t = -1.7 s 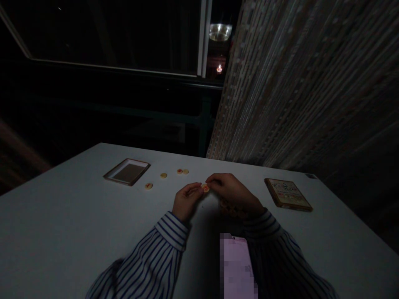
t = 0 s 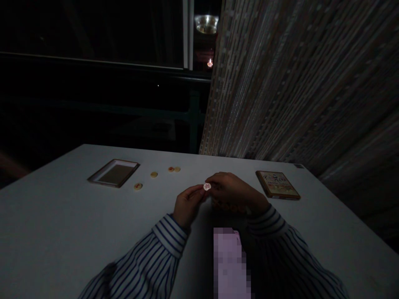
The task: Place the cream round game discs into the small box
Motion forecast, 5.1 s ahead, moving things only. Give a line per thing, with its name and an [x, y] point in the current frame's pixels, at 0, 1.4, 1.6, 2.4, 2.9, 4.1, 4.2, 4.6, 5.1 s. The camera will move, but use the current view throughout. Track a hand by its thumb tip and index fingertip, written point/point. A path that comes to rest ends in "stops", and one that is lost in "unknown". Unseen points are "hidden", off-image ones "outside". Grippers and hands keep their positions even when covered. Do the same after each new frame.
cream round game disc: [207, 187] [216, 187] [216, 189] [215, 190] [215, 190] hidden hidden hidden hidden
left hand: [205, 190]/[204, 186] [212, 207]/[215, 197] [212, 207]/[215, 197] [211, 206]/[215, 197] [211, 206]/[214, 198] [208, 203]/[211, 196] [207, 201]/[209, 195] [213, 206]/[213, 195] [213, 208]/[214, 195]
right hand: [209, 189]/[204, 186] [218, 189]/[215, 186] [217, 190]/[216, 188] [217, 191]/[217, 192] [219, 190]/[217, 191] [227, 182]/[225, 183] [230, 180]/[227, 180] [239, 181]/[236, 182] [239, 184]/[233, 185]

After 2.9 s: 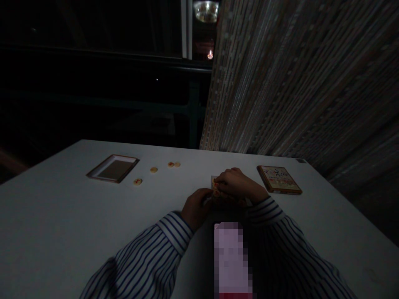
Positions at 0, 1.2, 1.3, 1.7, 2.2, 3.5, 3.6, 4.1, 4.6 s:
left hand: [212, 201]/[215, 193] [209, 198]/[212, 191] [208, 196]/[210, 191] [213, 201]/[213, 190] [214, 203]/[215, 190] [187, 187]/[188, 182] [183, 185]/[183, 181] [169, 170]/[169, 165] [170, 171]/[171, 162]
right hand: [220, 185]/[217, 186] [228, 177]/[226, 178] [231, 175]/[228, 176] [240, 176]/[237, 177] [240, 179]/[234, 180] [226, 165]/[222, 164] [222, 164]/[218, 163] [196, 158]/[193, 158] [178, 166]/[178, 162]

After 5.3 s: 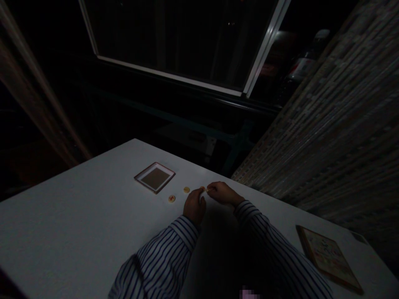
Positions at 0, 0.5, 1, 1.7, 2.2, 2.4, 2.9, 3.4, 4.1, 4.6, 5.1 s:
cream round game disc: [206, 189] [208, 191] [208, 194] [210, 198] [214, 201] [216, 201] [228, 201] [244, 203] [253, 213] stops
left hand: [202, 198]/[204, 189] [204, 199]/[205, 190] [208, 199]/[208, 191] [212, 201]/[211, 197] [216, 205]/[215, 200] [219, 206]/[219, 201] [231, 207]/[231, 200] [248, 210]/[247, 201] [258, 219]/[257, 212] [256, 216]/[254, 210] [254, 211]/[250, 206]
right hand: [209, 192]/[207, 192] [208, 191]/[206, 193] [208, 193]/[205, 195] [216, 195]/[212, 195] [233, 206]/[227, 201] [240, 209]/[234, 203] [257, 215]/[250, 207] [265, 216]/[257, 208] [261, 216]/[256, 213] [263, 218]/[258, 215] [262, 217]/[256, 211]

